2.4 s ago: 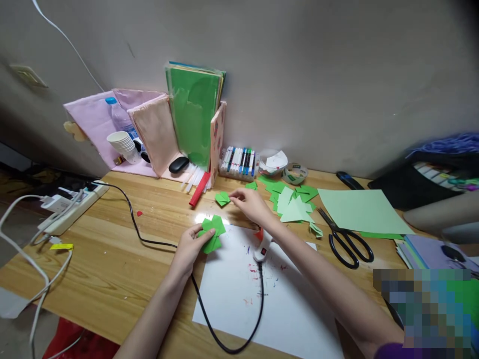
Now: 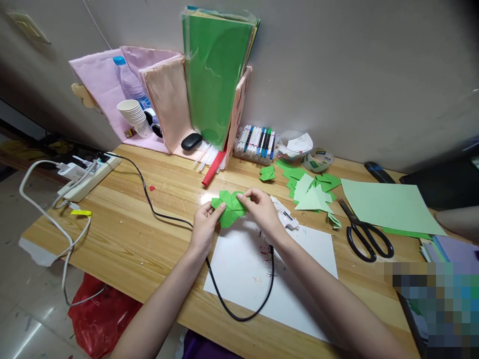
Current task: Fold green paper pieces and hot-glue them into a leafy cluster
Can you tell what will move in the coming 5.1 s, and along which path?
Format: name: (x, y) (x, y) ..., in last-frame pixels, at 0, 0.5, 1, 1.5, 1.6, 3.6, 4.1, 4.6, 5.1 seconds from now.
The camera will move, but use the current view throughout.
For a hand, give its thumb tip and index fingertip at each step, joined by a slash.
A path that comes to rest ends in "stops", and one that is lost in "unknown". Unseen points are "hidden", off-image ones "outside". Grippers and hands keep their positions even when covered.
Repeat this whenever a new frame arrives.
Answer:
green folded paper leaf cluster: (227, 209) (228, 210) (228, 211) (227, 212) (227, 211) (224, 210) (229, 206) (230, 209) (246, 225)
small folded green paper piece: (237, 201) (235, 201) (235, 201) (237, 201) (235, 201) (227, 198) hidden hidden hidden
left hand: (226, 205)/(227, 199) (227, 205)/(227, 200) (228, 206)/(228, 203) (229, 207)/(229, 203) (228, 206)/(228, 203) (224, 204)/(223, 206) (226, 204)/(227, 203) (228, 206)/(229, 201) (240, 226)/(242, 222)
right hand: (239, 194)/(244, 202) (238, 193)/(242, 202) (236, 193)/(240, 200) (233, 204)/(234, 200) (233, 214)/(233, 208) (290, 250)/(281, 245) (244, 227)/(241, 223) (241, 229)/(243, 222) (251, 228)/(249, 224)

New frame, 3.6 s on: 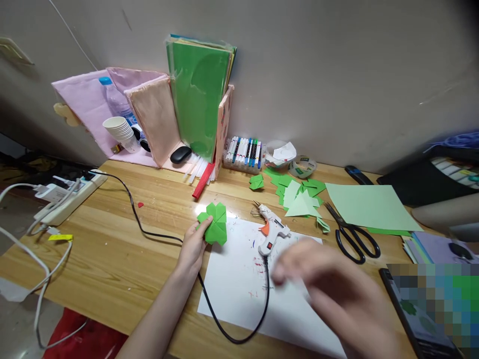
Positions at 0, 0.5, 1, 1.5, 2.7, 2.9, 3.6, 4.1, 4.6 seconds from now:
green folded paper leaf cluster: (215, 224) (219, 221) (220, 223) (237, 239) (237, 248) (238, 250) (239, 251) (237, 250) (233, 242)
left hand: (214, 218)/(214, 219) (216, 219)/(217, 217) (219, 220)/(219, 215) (231, 241)/(233, 237) unknown
right hand: (277, 265)/(269, 260) (235, 241)/(232, 237) (232, 243)/(233, 236) (242, 242)/(239, 238) (255, 261)/(247, 266) (254, 266)/(247, 267) (251, 267)/(246, 275) (248, 267)/(241, 260) (237, 254)/(238, 252)

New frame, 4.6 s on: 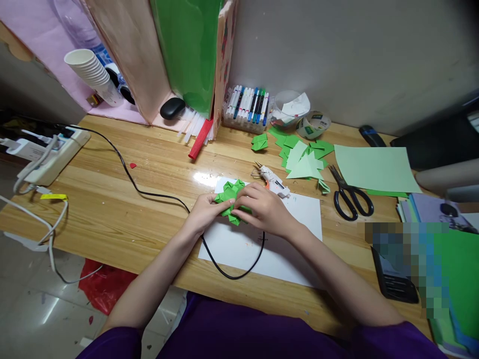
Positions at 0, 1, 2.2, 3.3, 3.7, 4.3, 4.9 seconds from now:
green folded paper leaf cluster: (231, 200) (224, 187) (206, 174) (203, 175) (203, 176) (201, 174) (180, 169)
white hot glue gun: (272, 182) (272, 182) (261, 187) (244, 194) (243, 195) (242, 196) (248, 189)
left hand: (237, 202)/(235, 206) (225, 191)/(225, 191) (206, 180)/(206, 179) (205, 180)/(203, 178) (204, 181)/(204, 179) (204, 180)/(202, 177) (181, 175)/(178, 172)
right hand: (235, 211)/(236, 209) (265, 200)/(271, 210) (251, 208)/(249, 210) (237, 210)/(235, 216) (237, 211)/(238, 219) (238, 213)/(234, 216) (237, 207)/(232, 201)

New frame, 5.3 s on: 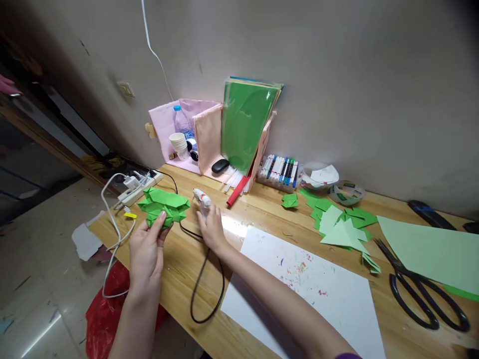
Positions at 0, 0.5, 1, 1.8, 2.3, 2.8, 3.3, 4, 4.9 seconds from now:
green folded paper leaf cluster: (164, 207) (168, 218) (210, 217) (274, 227) (270, 228) (269, 230) (271, 229) (272, 232) (273, 236)
white hot glue gun: (203, 201) (191, 194) stops
left hand: (168, 215)/(163, 210) (170, 226)/(166, 222) (211, 224)/(210, 220) (274, 230)/(273, 231) (274, 235)/(269, 231) (275, 239)/(269, 232) (275, 238)/(271, 232) (277, 243)/(270, 235) (276, 238)/(272, 241)
right hand: (201, 213)/(205, 203) (188, 203)/(194, 198) (235, 215)/(228, 218) (282, 231)/(278, 236) (279, 233)/(275, 238) (278, 234)/(275, 240) (277, 239)/(274, 238) (278, 240)/(273, 239) (278, 236)/(277, 240)

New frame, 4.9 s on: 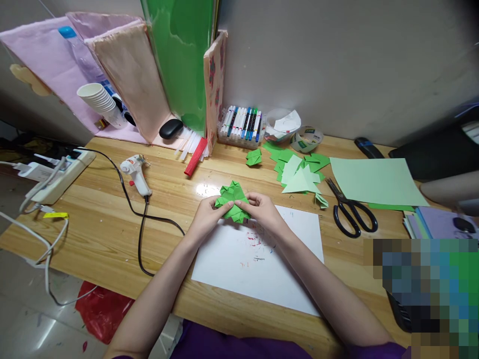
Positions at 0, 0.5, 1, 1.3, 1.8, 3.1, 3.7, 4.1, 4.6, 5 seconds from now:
green folded paper leaf cluster: (234, 201) (239, 196) (240, 192) (239, 193) (238, 194) (272, 170) (300, 162) (341, 154) (321, 155) (319, 156)
left hand: (235, 203)/(233, 206) (233, 202)/(231, 197) (220, 192)/(221, 195) (232, 199)/(230, 193) (225, 195)/(226, 198) (273, 189)/(268, 195) (243, 176)/(240, 179) (297, 78)/(297, 82) (286, 112)/(300, 96) (291, 109)/(288, 121)
right hand: (237, 201)/(238, 204) (241, 196)/(242, 199) (245, 193)/(244, 195) (243, 195)/(241, 196) (241, 196)/(240, 197) (279, 178)/(278, 178) (306, 167)/(300, 171) (348, 157)/(338, 158) (326, 157)/(321, 161) (320, 158)/(318, 164)

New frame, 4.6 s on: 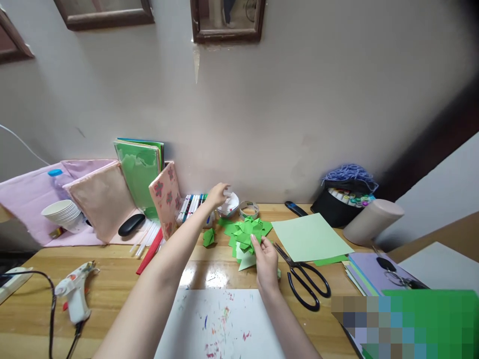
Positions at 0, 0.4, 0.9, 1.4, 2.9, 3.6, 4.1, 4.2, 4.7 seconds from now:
green folded paper leaf cluster: (251, 234) (249, 236) (233, 259) (194, 282) (211, 310) (203, 303) stops
left hand: (226, 199)/(233, 188) (226, 200)/(227, 208) (200, 252)/(223, 258) (195, 282)/(201, 275) (214, 305)/(213, 309) (208, 299)/(207, 300) (211, 302)/(211, 302) (212, 302)/(210, 304) (207, 301)/(208, 301)
right hand: (252, 237)/(254, 239) (248, 239)/(252, 242) (234, 259)/(231, 256) (206, 304)/(199, 292) (239, 248)/(238, 246) (209, 282)/(208, 284) (208, 286)/(209, 281) (209, 283)/(211, 284) (220, 268)/(221, 261)

